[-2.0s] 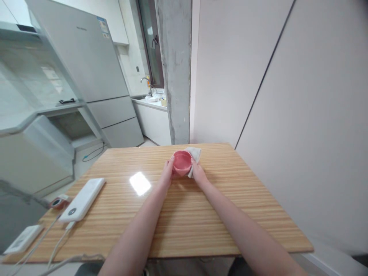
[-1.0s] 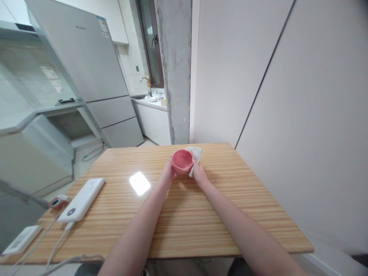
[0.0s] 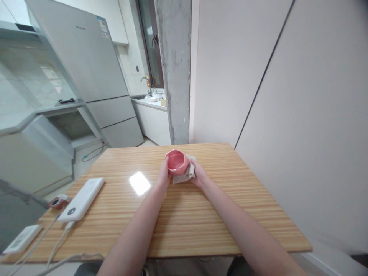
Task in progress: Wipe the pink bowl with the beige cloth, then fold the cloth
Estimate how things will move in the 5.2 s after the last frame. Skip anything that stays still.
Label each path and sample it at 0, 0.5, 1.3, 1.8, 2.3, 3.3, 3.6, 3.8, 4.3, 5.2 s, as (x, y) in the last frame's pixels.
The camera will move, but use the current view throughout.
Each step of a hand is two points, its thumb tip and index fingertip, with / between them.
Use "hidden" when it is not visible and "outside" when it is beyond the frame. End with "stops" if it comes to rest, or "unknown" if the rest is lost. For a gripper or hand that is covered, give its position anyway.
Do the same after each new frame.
pink bowl: (177, 163) (174, 163) (184, 165) (183, 165) (182, 163) (180, 162) (176, 162) (170, 159) (182, 158) (227, 153)
beige cloth: (187, 173) (184, 175) (195, 171) (195, 171) (193, 173) (187, 175) (186, 174) (179, 178) (181, 180) (180, 172)
right hand: (189, 159)/(183, 158) (185, 161)/(179, 161) (193, 158)/(188, 156) (192, 158)/(187, 156) (191, 158)/(186, 156) (189, 158)/(185, 157) (186, 159)/(182, 160) (182, 164)/(182, 167) (181, 170)/(185, 164) (220, 157)/(228, 154)

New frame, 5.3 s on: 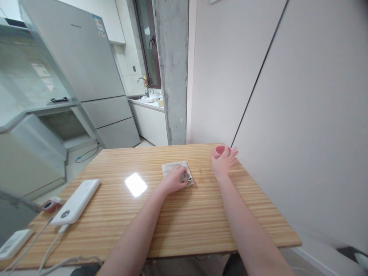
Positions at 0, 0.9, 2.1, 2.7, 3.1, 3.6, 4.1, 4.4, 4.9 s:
beige cloth: (178, 172) (176, 168) (176, 166) (176, 166) (175, 166) (172, 166) (173, 169) (174, 169) (179, 170)
left hand: (187, 182)/(189, 177) (156, 159)/(154, 159) (155, 168)/(153, 162) (155, 171)/(155, 164) (155, 171)/(151, 166) (150, 161)/(148, 151) (182, 175)/(191, 170) (187, 175)/(193, 169) (176, 170)/(175, 163)
right hand: (214, 155)/(222, 148) (197, 155)/(198, 155) (198, 166)/(199, 167) (200, 166)/(198, 165) (195, 166)/(195, 162) (190, 171)/(187, 165) unknown

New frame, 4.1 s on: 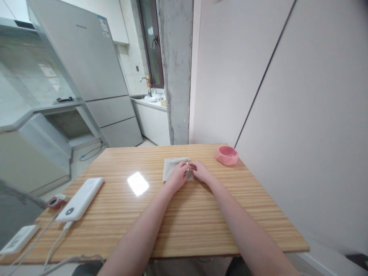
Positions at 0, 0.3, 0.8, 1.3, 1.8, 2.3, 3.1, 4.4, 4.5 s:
pink bowl: (227, 156) (227, 156) (227, 156) (227, 156) (227, 156) (227, 156) (227, 156) (182, 158) (178, 157)
beige cloth: (175, 169) (177, 168) (182, 170) (201, 176) (247, 186) stops
left hand: (185, 175)/(194, 170) (190, 174)/(196, 169) (179, 170)/(177, 162) (176, 168)/(177, 164) (177, 169)/(177, 165) (186, 174)/(188, 170) (186, 176)/(189, 174) (183, 170)/(182, 167) (180, 167)/(178, 165)

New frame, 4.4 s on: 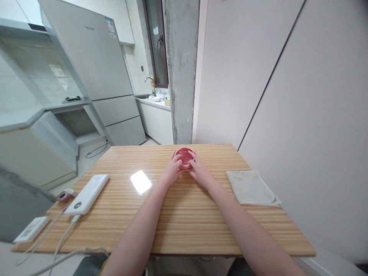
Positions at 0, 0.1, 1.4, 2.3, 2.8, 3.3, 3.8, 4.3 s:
pink bowl: (185, 158) (181, 157) (127, 160) stops
beige cloth: (252, 188) (252, 188) (228, 182) (122, 186) (117, 187) stops
left hand: (186, 169)/(185, 167) (183, 167)/(181, 165) (160, 162)/(161, 162) (113, 176)/(112, 165) (175, 165)/(178, 162) (188, 168)/(191, 168) stops
right hand: (187, 168)/(184, 162) (187, 168)/(185, 159) (203, 169)/(202, 169) (191, 168)/(188, 169) (191, 168)/(188, 166) stops

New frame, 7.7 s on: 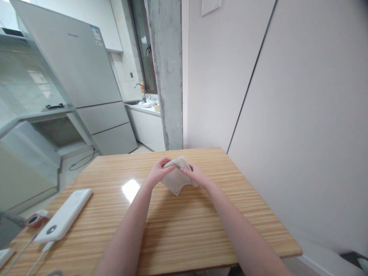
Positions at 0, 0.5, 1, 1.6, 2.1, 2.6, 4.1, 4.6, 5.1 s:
pink bowl: hidden hidden (177, 170) (173, 164) stops
beige cloth: (178, 175) (179, 166) (181, 171) (181, 169) (180, 171) (183, 169) stops
right hand: (182, 167)/(178, 168) (180, 176)/(178, 168) (177, 180)/(175, 174) (179, 176)/(173, 171) (178, 178)/(172, 172) (178, 175)/(173, 170) stops

